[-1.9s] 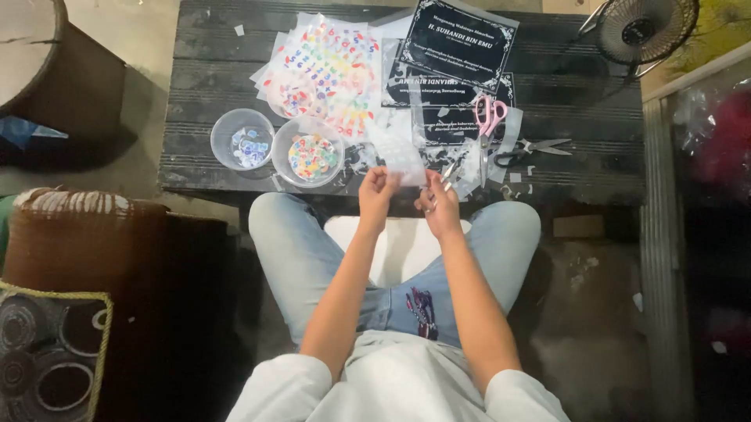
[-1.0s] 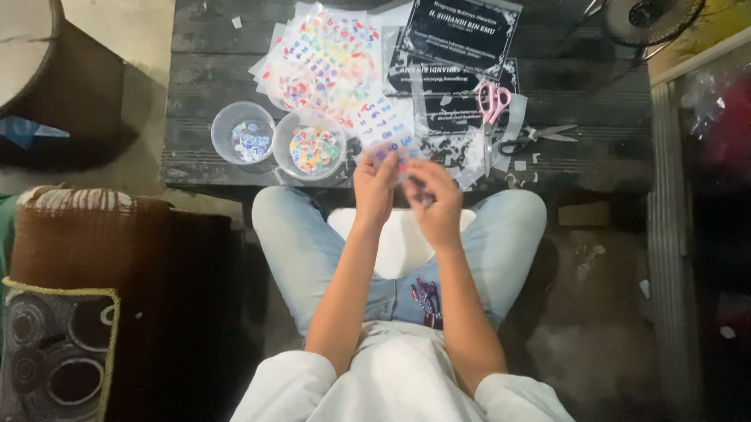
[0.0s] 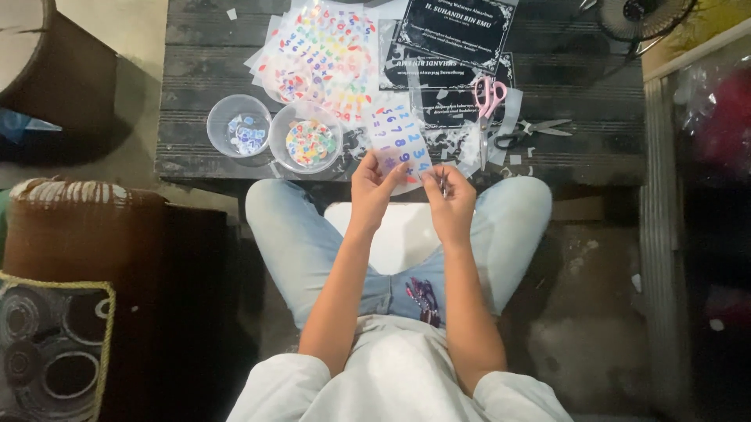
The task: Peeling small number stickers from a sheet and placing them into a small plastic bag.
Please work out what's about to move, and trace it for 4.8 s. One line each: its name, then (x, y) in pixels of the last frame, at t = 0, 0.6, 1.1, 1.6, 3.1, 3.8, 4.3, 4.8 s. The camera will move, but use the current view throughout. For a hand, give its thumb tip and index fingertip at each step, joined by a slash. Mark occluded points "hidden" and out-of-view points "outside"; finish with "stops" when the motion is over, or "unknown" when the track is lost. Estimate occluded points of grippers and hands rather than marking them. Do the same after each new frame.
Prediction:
number sticker sheet: (399, 148) (382, 154) (375, 155) (418, 160) (439, 105) (405, 109) (404, 109) (426, 98)
small black thread snips: (444, 185) (437, 196) (433, 199) (438, 173) (462, 128) (447, 129) (445, 123) (454, 125)
clear plastic bowl of multicolored stickers: (306, 138) (306, 138) (306, 138) (306, 138) (346, 120) (345, 113) stops
left hand: (408, 161)/(399, 152) (400, 187)/(394, 177) (399, 194)/(391, 186) (411, 191)/(411, 184) (318, 118)/(301, 106) (396, 121)/(393, 116) (403, 125)/(399, 116) (409, 133)/(409, 123)
right hand: (424, 174)/(424, 176) (420, 189)/(423, 190) (418, 191)/(420, 191) (422, 178)/(433, 183) (437, 127)/(445, 137) (422, 134)/(428, 128) (424, 131)/(426, 128) (426, 121)/(434, 127)

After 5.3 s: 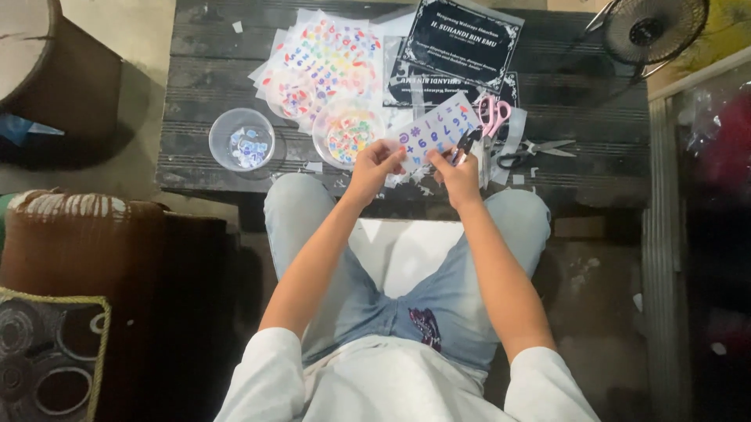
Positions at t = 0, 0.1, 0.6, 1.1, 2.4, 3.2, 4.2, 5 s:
number sticker sheet: (432, 132) (440, 133) (446, 133) (442, 133) (392, 139) (411, 143) (408, 137) (413, 137)
small black thread snips: (464, 147) (468, 148) (472, 148) (468, 151) (412, 162) (428, 178) (428, 174) (424, 166)
left hand: (403, 154)/(401, 151) (410, 155)/(409, 150) (416, 170)/(414, 168) (414, 168)/(414, 168) (392, 144)/(395, 144) (409, 156)/(407, 158) stops
right hand: (426, 150)/(438, 158) (430, 147)/(441, 157) (436, 144)/(445, 154) (432, 148)/(444, 161) (418, 166)/(408, 165) (425, 164)/(417, 169) (427, 161)/(419, 158) (426, 160)/(417, 160)

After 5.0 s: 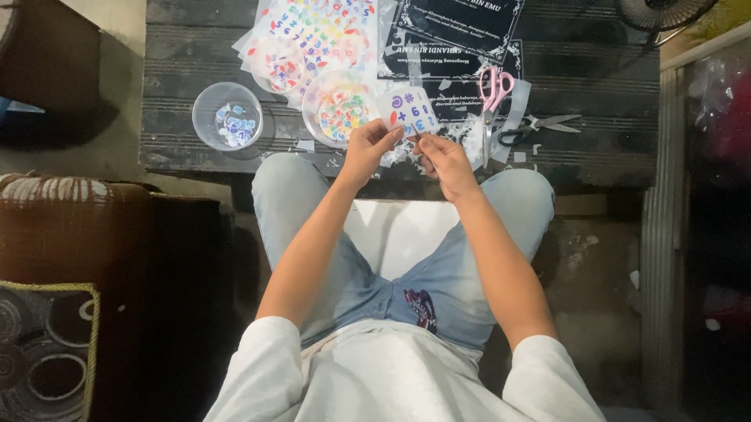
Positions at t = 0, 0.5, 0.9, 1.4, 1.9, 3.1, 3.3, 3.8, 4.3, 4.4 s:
number sticker sheet: (408, 113) (407, 111) (410, 112) (425, 114) (412, 116) (395, 113) (396, 115) (409, 131) (396, 124) (393, 116)
small black thread snips: (420, 144) (419, 140) (419, 141) (420, 142) (420, 141) (415, 142) (439, 141) (452, 134) (436, 143) (437, 142)
left hand: (401, 131)/(400, 134) (401, 134)/(400, 135) (402, 133)/(403, 138) (402, 135)/(400, 144) (402, 135)/(397, 147) (394, 129)/(394, 137) (404, 132)/(400, 139) (418, 152)/(417, 140) (411, 142)/(410, 141) (409, 139)/(409, 142)
right hand: (422, 138)/(413, 138) (421, 140)/(414, 138) (422, 142)/(415, 142) (423, 143)/(417, 147) (424, 144)/(417, 139) (421, 145)/(412, 147) (413, 142)/(413, 138) (430, 138)/(432, 138) (415, 146)/(419, 150) (413, 144)/(418, 147)

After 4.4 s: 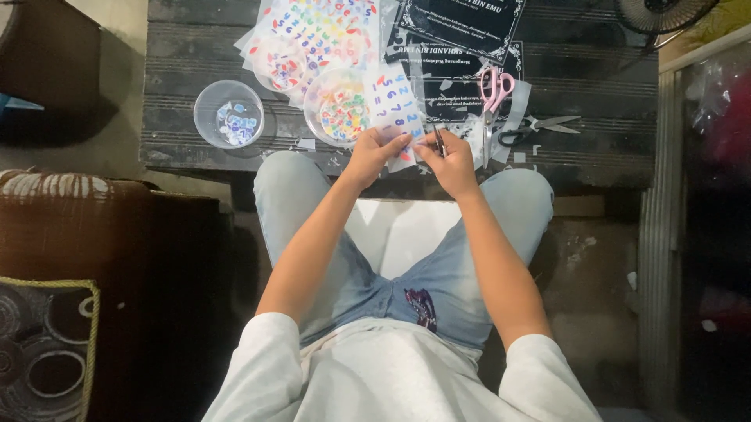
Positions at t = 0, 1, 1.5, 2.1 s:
number sticker sheet: (395, 116) (356, 83) (403, 114) (435, 120)
small black thread snips: (439, 142) (461, 143) (469, 129) (436, 155)
left hand: (411, 139)/(410, 142) (381, 115)/(383, 114) (412, 135)/(404, 127) (423, 153)/(425, 145)
right hand: (415, 144)/(420, 147) (442, 129)/(445, 133) (444, 127)/(445, 135) (419, 154)/(423, 156)

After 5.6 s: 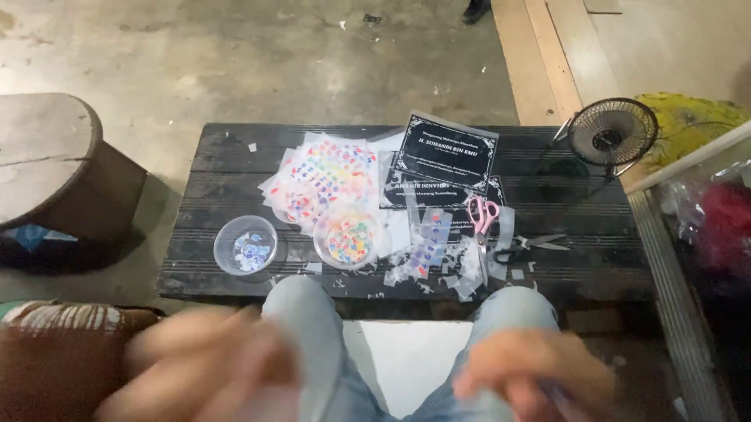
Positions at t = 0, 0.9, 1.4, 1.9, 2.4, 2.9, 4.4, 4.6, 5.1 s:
small black thread snips: (556, 396) (441, 217) (444, 227) (447, 237) (448, 238) (415, 246) stops
small blue number sticker piece: hidden hidden hidden (415, 244) (409, 241) (402, 235) (407, 242) stops
right hand: (503, 352)/(471, 342) (419, 224)/(420, 218) (418, 232)/(420, 229) (425, 238)/(426, 238) (425, 239)/(424, 238) (422, 247)/(409, 248) (417, 246)/(405, 250) stops

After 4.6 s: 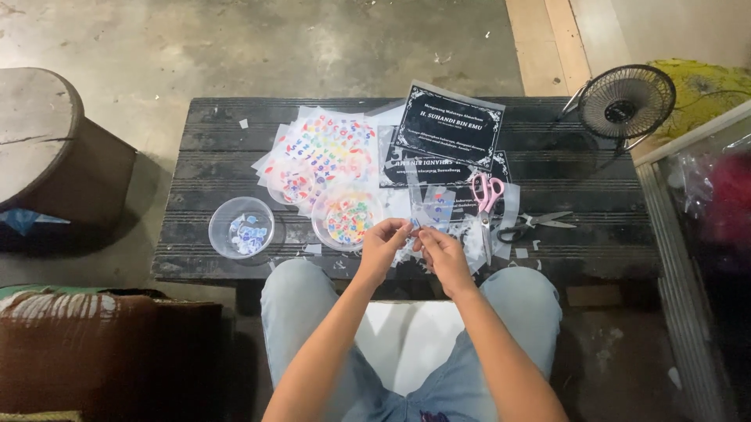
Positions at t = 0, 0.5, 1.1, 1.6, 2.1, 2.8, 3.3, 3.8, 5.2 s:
small black thread snips: (417, 232) (417, 231) (418, 228) (418, 231) (417, 230) (417, 231) (417, 230) (419, 228) (438, 226)

